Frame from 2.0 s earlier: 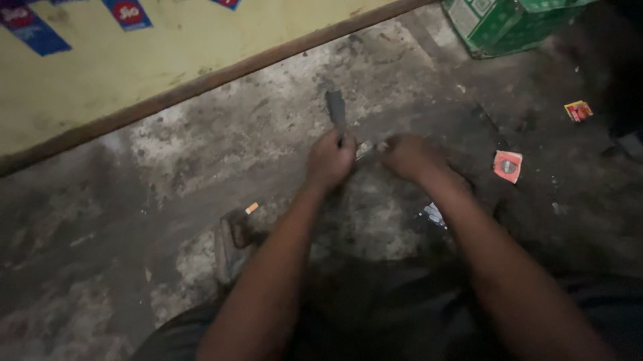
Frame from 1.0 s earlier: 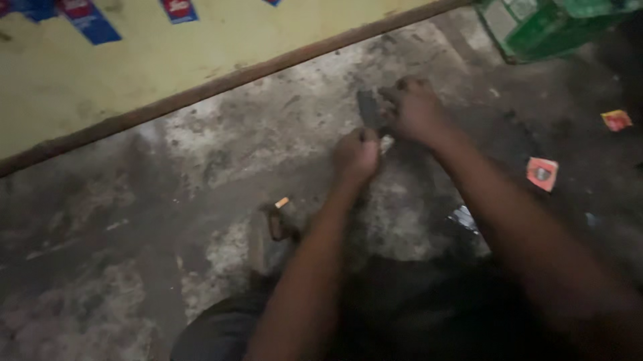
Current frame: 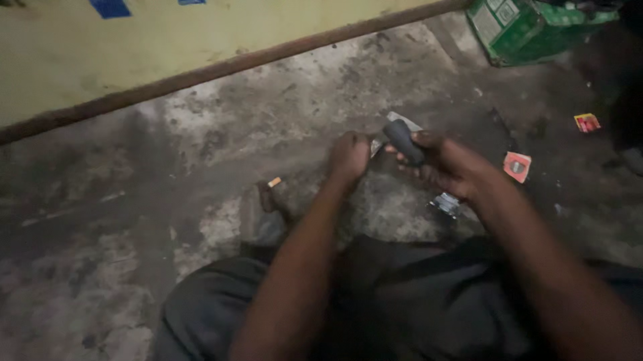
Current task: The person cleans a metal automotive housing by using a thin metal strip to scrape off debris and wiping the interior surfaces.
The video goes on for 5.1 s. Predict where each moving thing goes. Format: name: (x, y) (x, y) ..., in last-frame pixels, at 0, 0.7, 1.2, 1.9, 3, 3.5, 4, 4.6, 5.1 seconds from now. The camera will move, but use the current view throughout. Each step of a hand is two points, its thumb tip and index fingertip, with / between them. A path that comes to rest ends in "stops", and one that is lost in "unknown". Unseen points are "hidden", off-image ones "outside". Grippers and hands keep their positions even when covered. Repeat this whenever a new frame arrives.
dark grey folded sandpaper piece: (404, 141) (403, 113) (400, 111) (408, 109) (430, 77) (409, 92) (422, 115) (428, 119) (439, 105)
right hand: (409, 130)/(389, 133) (412, 115)/(395, 122) (408, 118)/(407, 120) (416, 124)/(413, 117) (431, 95)/(401, 94) (407, 129)/(413, 86) (408, 118)/(418, 121) (409, 127)/(413, 125) (415, 134)/(409, 131)

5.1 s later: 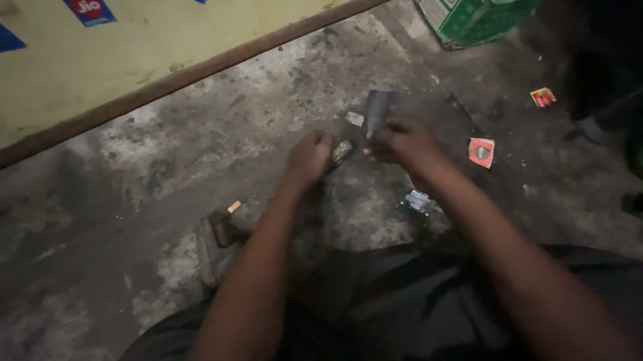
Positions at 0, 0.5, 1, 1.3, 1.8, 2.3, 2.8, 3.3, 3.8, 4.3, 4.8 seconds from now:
dark grey folded sandpaper piece: (378, 114) (367, 139) (345, 152) (352, 146) (349, 154) (391, 178) (394, 31) stops
thin metal strip with a hole: (360, 120) (360, 120) (360, 120) (360, 120) (360, 120) (360, 120) (379, 135) (359, 138) (365, 152) (367, 156) (369, 162)
round metal automotive housing: (340, 153) (335, 152) (333, 154) (342, 157) (334, 154) (327, 159) (345, 165) (332, 156) (336, 152) (332, 160) (333, 156)
left hand: (329, 136)/(324, 135) (324, 135)/(326, 137) (323, 136)/(326, 139) (332, 139)/(327, 144) (322, 138)/(324, 143) (315, 138)/(316, 137) (359, 164)/(343, 158) (322, 130)/(323, 148) (323, 119)/(323, 128) (329, 126)/(324, 141) (327, 126)/(325, 128)
right hand: (373, 136)/(368, 133) (373, 142)/(370, 131) (346, 165)/(341, 143) (359, 162)/(347, 143) (356, 169)/(346, 146) (377, 173)/(392, 173) (385, 148)/(386, 136) (376, 145)/(374, 150) (377, 178)/(382, 170) (454, 79)/(449, 85) (373, 144)/(368, 143)

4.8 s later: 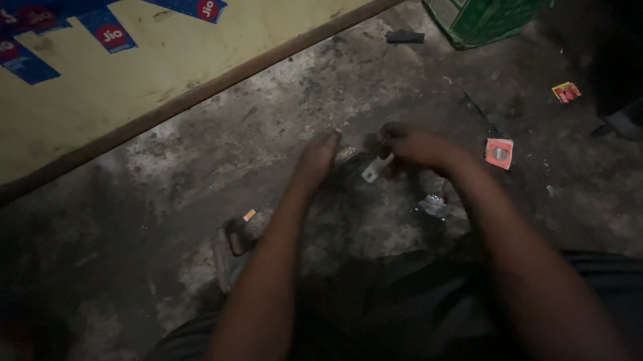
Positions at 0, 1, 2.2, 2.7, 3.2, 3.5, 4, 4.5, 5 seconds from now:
thin metal strip with a hole: (380, 163) (375, 165) (357, 139) (359, 138) (364, 135) (362, 135) (373, 137) (383, 138) (382, 129)
round metal automotive housing: (346, 158) (348, 160) (355, 155) (343, 151) (356, 149) (359, 152) (358, 155) (351, 156) (351, 159)
left hand: (338, 129)/(337, 130) (338, 131)/(342, 146) (342, 139)/(343, 144) (339, 146)/(331, 146) (338, 135)/(340, 141) (340, 141)/(341, 142) (345, 141)/(340, 145) (336, 138)/(337, 147) (338, 139)/(334, 143)
right hand: (385, 145)/(379, 144) (383, 160)/(377, 150) (363, 162)/(364, 126) (366, 149)/(363, 128) (366, 148)/(371, 123) (365, 143)/(362, 125) (372, 152)/(373, 129) (389, 145)/(386, 135) (379, 136)/(363, 129)

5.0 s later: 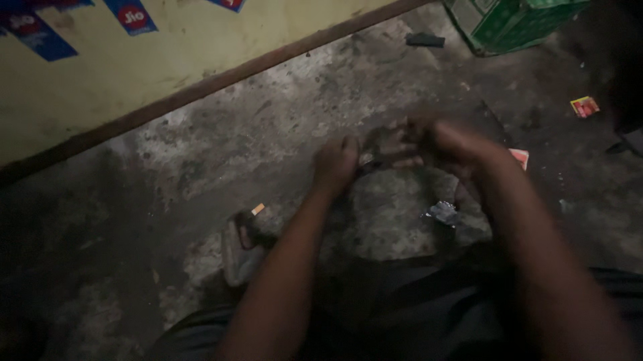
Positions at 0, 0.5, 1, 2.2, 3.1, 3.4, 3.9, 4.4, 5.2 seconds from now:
thin metal strip with a hole: (405, 134) (407, 121) hidden hidden hidden (390, 149) (390, 150) (392, 151) (381, 152)
round metal automotive housing: (367, 162) (371, 166) (371, 169) (370, 175) (375, 177) (376, 167) (371, 170) (378, 169) (372, 167)
left hand: (355, 141)/(350, 145) (374, 128)/(366, 148) (369, 137)/(364, 149) (373, 147)/(364, 149) (378, 141)/(368, 136) (376, 146)/(371, 156) (371, 149)/(359, 150) (373, 141)/(358, 146) (370, 146)/(357, 155)
right hand: (401, 141)/(384, 133) (410, 112)/(407, 105) (417, 103)/(419, 129) (413, 109)/(414, 134) (430, 99)/(422, 124) (425, 103)/(418, 124) (419, 113)/(419, 141) (424, 97)/(419, 130) (426, 99)/(423, 130)

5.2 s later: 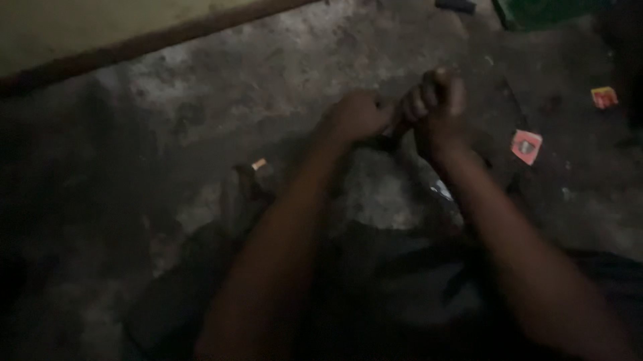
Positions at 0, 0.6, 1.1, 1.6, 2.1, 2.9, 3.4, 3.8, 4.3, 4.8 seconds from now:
round metal automotive housing: (384, 141) (380, 147) (375, 147) (375, 149) (376, 145) (381, 145) (377, 143) (377, 154) (379, 151) (382, 151)
left hand: (385, 119)/(368, 128) (385, 116)/(369, 117) (382, 115)/(374, 114) (382, 118)/(368, 118) (382, 116)/(369, 112) (384, 117)/(373, 122) (381, 113)/(363, 120) (384, 116)/(368, 121) (386, 110)/(372, 119) (389, 113)/(372, 117)
right hand: (459, 69)/(449, 104) (444, 65)/(433, 97) (456, 63)/(445, 98) (441, 79)/(421, 94) (429, 89)/(415, 102) (492, 52)/(458, 70) (467, 66)/(440, 87) (455, 65)/(441, 92) (472, 64)/(453, 95) (461, 68)/(443, 99)

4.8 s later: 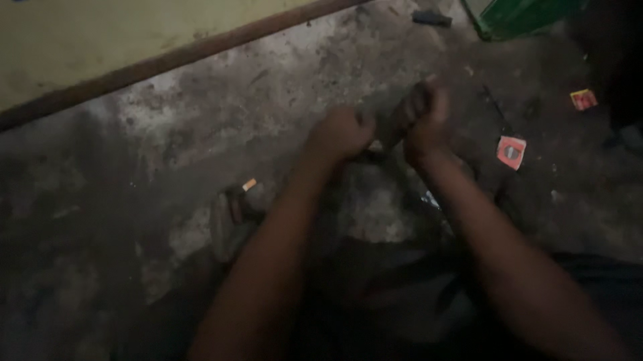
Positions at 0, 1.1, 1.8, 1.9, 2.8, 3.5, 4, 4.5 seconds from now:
thin metal strip with a hole: (392, 130) (394, 129) (386, 126) (393, 121) (400, 118) (399, 100) (397, 107) (370, 114)
left hand: (377, 115)/(361, 119) (371, 119)/(357, 124) (375, 121)/(360, 125) (375, 119)/(370, 113) (374, 117)/(361, 123) (349, 99)/(344, 111) (342, 105)/(343, 116) (339, 128)/(338, 130)
right hand: (445, 68)/(429, 99) (446, 58)/(431, 100) (436, 64)/(418, 97) (438, 65)/(418, 98) (436, 63)/(423, 99) (413, 72)/(401, 83) (406, 90)/(409, 85) (376, 98)/(385, 85)

